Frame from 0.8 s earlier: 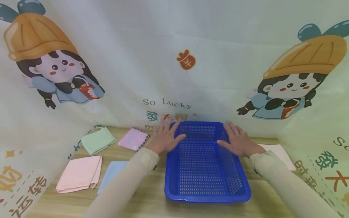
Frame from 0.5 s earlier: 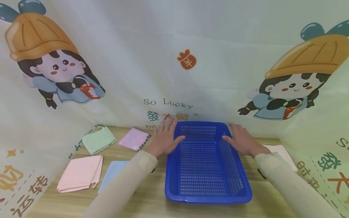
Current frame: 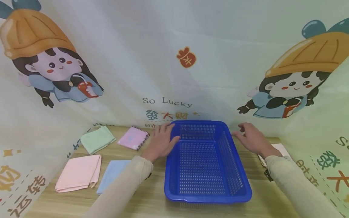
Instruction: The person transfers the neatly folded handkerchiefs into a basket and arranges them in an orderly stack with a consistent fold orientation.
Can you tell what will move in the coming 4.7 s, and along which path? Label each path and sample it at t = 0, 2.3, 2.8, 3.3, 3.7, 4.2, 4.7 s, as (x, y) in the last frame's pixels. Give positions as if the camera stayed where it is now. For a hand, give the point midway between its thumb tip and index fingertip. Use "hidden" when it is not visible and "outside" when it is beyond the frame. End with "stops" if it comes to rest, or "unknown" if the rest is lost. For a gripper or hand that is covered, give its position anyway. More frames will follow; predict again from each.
pale pink handkerchief with black motif: (280, 151) (280, 151) (280, 151) (271, 154) stops
left hand: (173, 128) (169, 137) stops

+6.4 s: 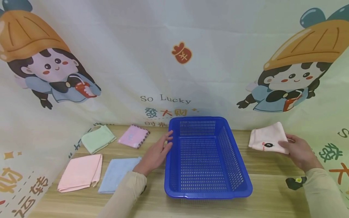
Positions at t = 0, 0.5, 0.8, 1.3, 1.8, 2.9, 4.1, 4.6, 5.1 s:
pale pink handkerchief with black motif: (269, 139) (267, 134) (266, 130) (262, 128) (255, 126) (233, 121) (213, 122) (208, 122) (206, 124)

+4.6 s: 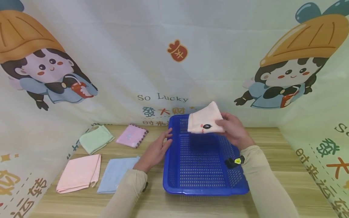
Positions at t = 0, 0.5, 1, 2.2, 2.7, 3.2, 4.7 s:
pale pink handkerchief with black motif: (206, 121) (204, 122) (201, 129) (200, 135) (200, 139) (201, 142) (203, 145)
right hand: (209, 116) (207, 119) (205, 125) (201, 131) (199, 134) (201, 135) (200, 128)

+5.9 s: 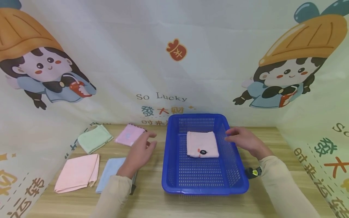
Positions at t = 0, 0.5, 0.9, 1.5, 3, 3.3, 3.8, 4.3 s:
light blue handkerchief: (111, 170) (111, 170) (111, 170) (111, 170) (111, 170) (121, 175) (123, 174) (122, 171)
left hand: (154, 135) (147, 140) (138, 141) (121, 144) (113, 170) (112, 170) (112, 170) (110, 164)
right hand: (218, 133) (221, 138) (222, 140) stops

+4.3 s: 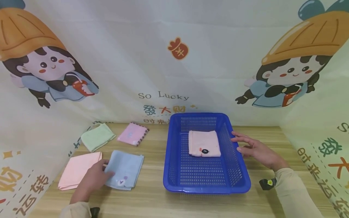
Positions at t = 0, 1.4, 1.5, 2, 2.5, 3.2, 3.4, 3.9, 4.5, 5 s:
light blue handkerchief: (123, 170) (123, 163) (124, 161) (127, 152) (129, 146) (133, 136) (133, 135) (135, 129) (149, 127) (158, 124)
left hand: (112, 162) (110, 155) (110, 154) (114, 146) (117, 141) (120, 133) (121, 131) (125, 124) (138, 120) (147, 117)

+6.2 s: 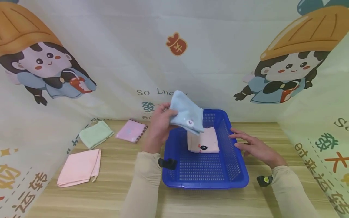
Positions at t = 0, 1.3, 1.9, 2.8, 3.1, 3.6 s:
light blue handkerchief: (186, 113) (203, 119) (203, 122) (204, 131) (202, 135) (201, 138)
left hand: (172, 108) (189, 115) (189, 118) (191, 130) (188, 131) (185, 130)

